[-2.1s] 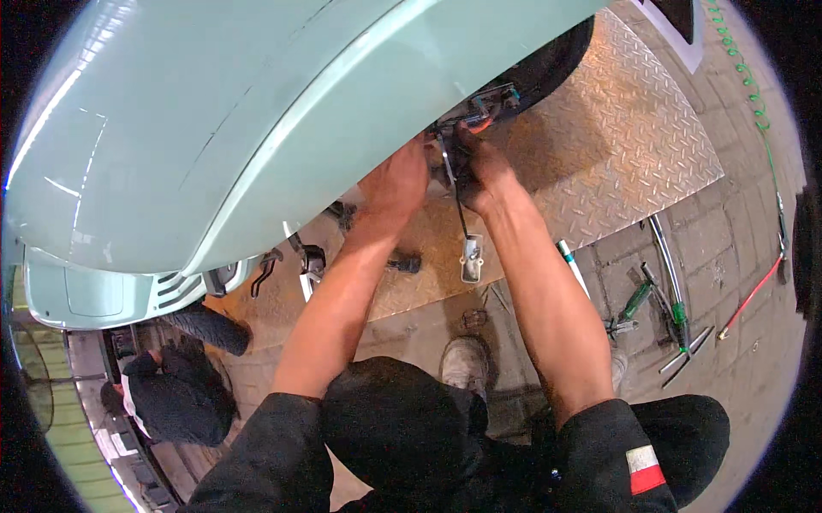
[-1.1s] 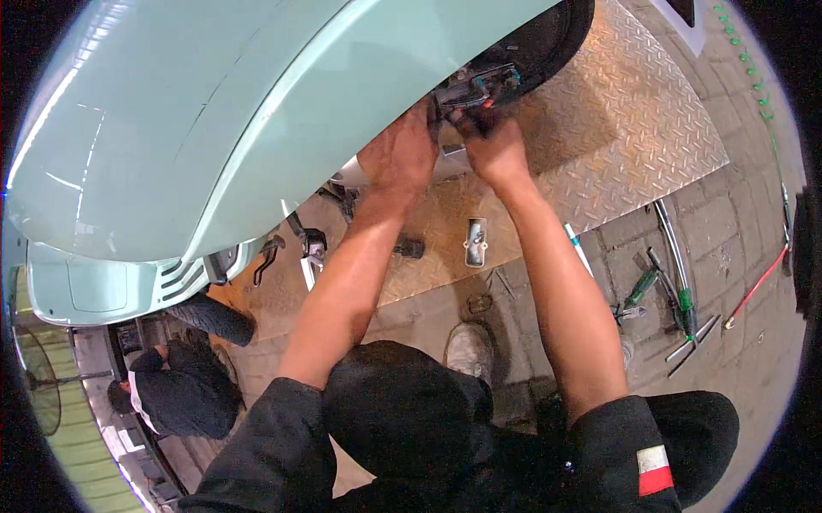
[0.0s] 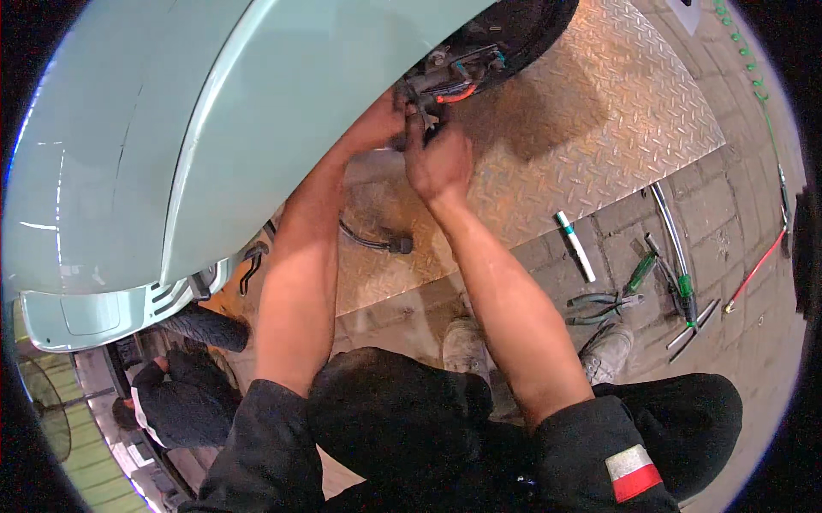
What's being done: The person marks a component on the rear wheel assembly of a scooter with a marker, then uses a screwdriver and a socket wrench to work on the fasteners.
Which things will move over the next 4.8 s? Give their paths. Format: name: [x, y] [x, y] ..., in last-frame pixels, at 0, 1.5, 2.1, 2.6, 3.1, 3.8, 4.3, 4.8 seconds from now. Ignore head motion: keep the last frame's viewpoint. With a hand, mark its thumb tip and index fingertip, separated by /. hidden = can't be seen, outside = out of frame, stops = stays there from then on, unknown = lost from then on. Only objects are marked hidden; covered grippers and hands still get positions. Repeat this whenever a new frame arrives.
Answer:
green-handled pliers: [604, 305] [604, 305] [604, 305] [604, 305] [604, 305] [604, 305] [577, 298] [574, 279]
black zip tie: [419, 113] [443, 108] [445, 117] [445, 120] [455, 137] [469, 166] [465, 188] [464, 178]
left hand: [408, 105]/[402, 64] [438, 100]/[404, 59] [438, 109]/[426, 73] [427, 108]/[423, 72] [416, 109]/[401, 70] [494, 141]/[398, 100] [441, 120]/[453, 122] [447, 118]/[459, 126]
right hand: [413, 115]/[435, 109] [461, 98]/[455, 103] [454, 119]/[452, 123] [450, 125]/[444, 133] [425, 134]/[423, 133] [614, 326]/[625, 335] [603, 310]/[612, 307] [586, 307]/[612, 284]

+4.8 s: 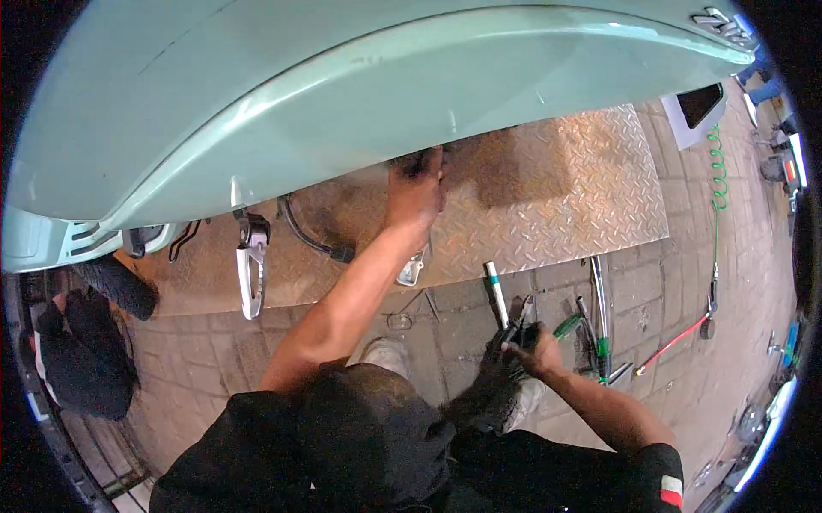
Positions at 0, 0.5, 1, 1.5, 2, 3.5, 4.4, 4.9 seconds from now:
green-handled pliers: [521, 323] [479, 328] [496, 181] [478, 142] [475, 144] [535, 313] stops
silver swingarm cover: [419, 175] [419, 175] [419, 175] [419, 175] [419, 175] [448, 145] [457, 149] [444, 128]
black zip tie: [434, 205] [435, 167] [436, 130] [431, 131] [433, 130] hidden hidden hidden
left hand: [439, 144]/[442, 155] [436, 144]/[434, 145] [429, 145]/[427, 144] [427, 145]/[424, 144] [429, 146]/[426, 142] [399, 148]/[407, 144] [460, 252]/[459, 205] [436, 144]/[442, 79]
right hand: [505, 348]/[531, 331] [472, 340]/[476, 312] [507, 209]/[490, 186] [493, 172]/[479, 145] [459, 183]/[458, 139] [483, 165]/[509, 134] [411, 263]/[411, 257] [415, 236]/[416, 223]

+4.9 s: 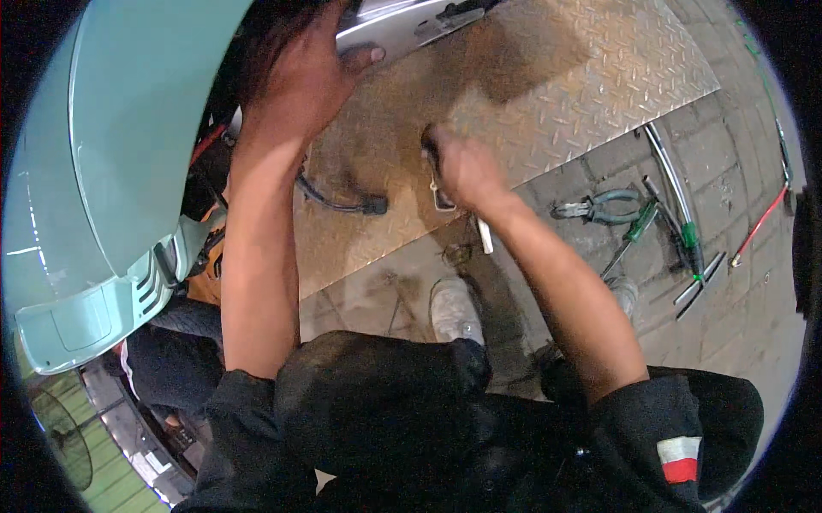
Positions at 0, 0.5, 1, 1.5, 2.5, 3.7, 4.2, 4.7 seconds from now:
silver swingarm cover: [372, 36] [349, 57] [360, 46] [376, 29] [390, 25] [395, 29] [411, 31] [408, 22]
left hand: [377, 55]/outside [360, 45]/outside [364, 48]/outside [376, 52]/[339, 3] [377, 65]/[334, 17] [378, 69]/[342, 22] [376, 78]/[339, 30] [373, 67]/[331, 23]
right hand: [434, 160]/[432, 147] [426, 49]/[438, 38] [422, 35]/[438, 30] [426, 40]/[438, 36] [434, 57]/[449, 47] [431, 51]/[443, 46] [433, 57]/[446, 54] [430, 50]/[443, 45]

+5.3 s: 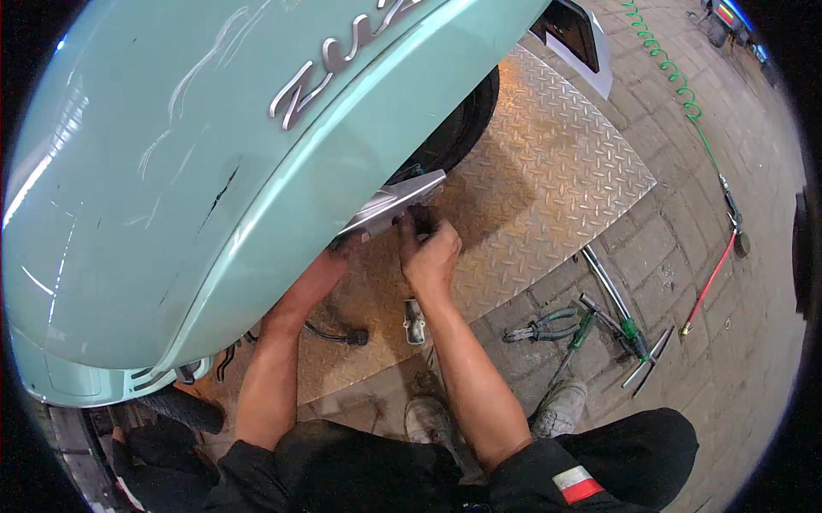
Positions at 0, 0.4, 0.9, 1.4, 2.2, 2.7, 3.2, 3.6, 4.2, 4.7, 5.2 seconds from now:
left hand: [361, 242]/[331, 199] [358, 242]/[334, 205] [361, 229]/[338, 192] [359, 232]/[334, 193] [361, 230]/[337, 194] [356, 226]/[335, 192] [352, 225]/[334, 191] [345, 229]/[323, 197] [362, 232]/[335, 210] [373, 240]/[348, 199] [362, 236]/[333, 194]
right hand: [406, 217]/[414, 217] [402, 223]/[412, 220] [399, 220]/[410, 218] [416, 221]/[420, 214] [411, 201]/[406, 213] [401, 216]/[421, 213] [411, 213]/[422, 209] [405, 231]/[418, 217] [406, 218]/[417, 211] [397, 219]/[411, 219] [420, 216]/[427, 222]

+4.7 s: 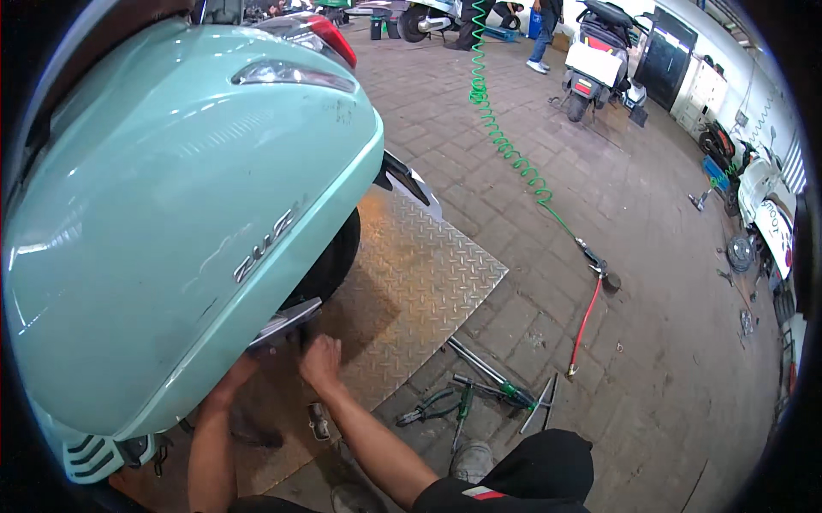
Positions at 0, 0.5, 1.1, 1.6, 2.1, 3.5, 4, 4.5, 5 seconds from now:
T-handle socket wrench: [488, 371] [488, 371] [488, 371] [489, 356] [520, 362] [347, 384] [345, 388] [348, 388] [347, 395]
silver swingarm cover: [283, 324] [276, 325] [289, 325] [285, 324] [288, 331] [254, 349] stops
left hand: [275, 350]/[256, 320] [267, 349]/[244, 316] [279, 353]/[262, 316] [275, 356]/[250, 314] [276, 353]/[255, 310] [362, 373]/[380, 387] [361, 373]/[369, 394] [346, 367]/[354, 386] [334, 357]/[345, 375]
right hand: [292, 336]/[303, 336] [310, 334]/[317, 339] [515, 386]/[519, 384] [508, 380]/[512, 378] [542, 383]/[540, 380] [427, 412]/[406, 414] [428, 483]/[424, 463] [432, 475]/[433, 461] [430, 484]/[431, 472]

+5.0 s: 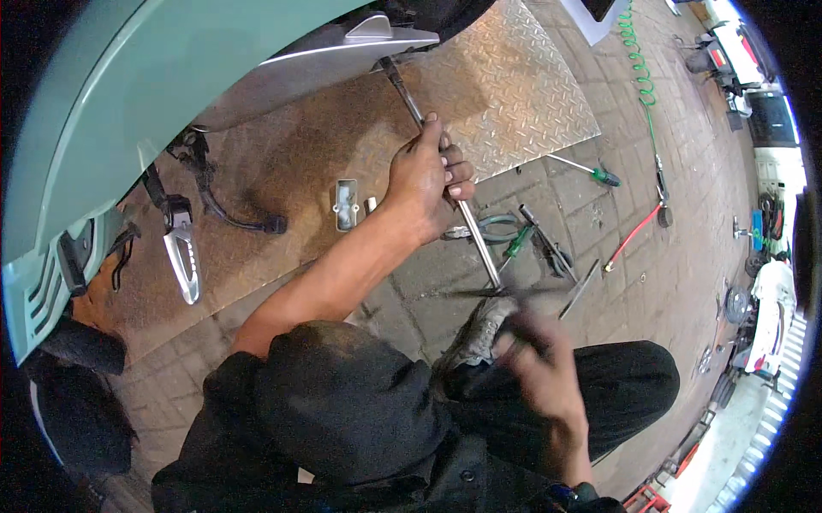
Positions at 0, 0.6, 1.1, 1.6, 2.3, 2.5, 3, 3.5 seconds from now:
white paint marker with green tip: [371, 208] [371, 208] [371, 208] [382, 246] [411, 195] [385, 189] [460, 117] [447, 106]
T-handle socket wrench: [446, 173] [439, 167] [452, 162] [467, 170] [546, 196] stops
marker cap: hidden hidden hidden hidden hidden hidden [354, 245] [373, 341]
left hand: [431, 116]/[439, 146] [435, 117]/[446, 138] [422, 115]/[448, 137] [376, 195]/[376, 190] [379, 154]/[366, 164] [356, 145]/[340, 165] [358, 248]/[347, 239] [375, 348]/[372, 328]
right hand: [499, 338]/[495, 320] [505, 292]/[533, 244] [520, 231]/[495, 255] [532, 252]/[491, 262] [439, 188]/[414, 207] [410, 190]/[391, 201] [426, 146]/[444, 101] [444, 83]/[423, 81]

